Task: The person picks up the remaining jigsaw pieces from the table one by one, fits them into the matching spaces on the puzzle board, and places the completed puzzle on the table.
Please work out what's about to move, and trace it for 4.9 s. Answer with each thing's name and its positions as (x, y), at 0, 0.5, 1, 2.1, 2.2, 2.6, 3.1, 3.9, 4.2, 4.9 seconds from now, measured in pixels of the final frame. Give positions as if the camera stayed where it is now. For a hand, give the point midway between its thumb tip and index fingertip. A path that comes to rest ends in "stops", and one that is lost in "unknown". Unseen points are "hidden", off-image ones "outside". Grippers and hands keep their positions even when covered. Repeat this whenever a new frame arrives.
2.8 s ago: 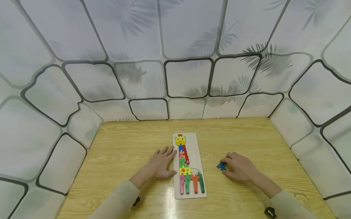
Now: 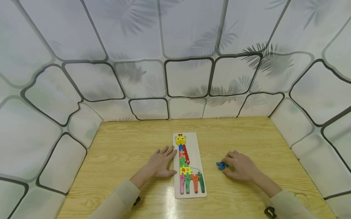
blue jigsaw piece: (222, 165) (219, 165) (215, 164) (203, 166) (203, 166) (199, 168) (197, 169) stops
right hand: (222, 166) (219, 166) (215, 167) (203, 168) (203, 169) (199, 170) (196, 171) stops

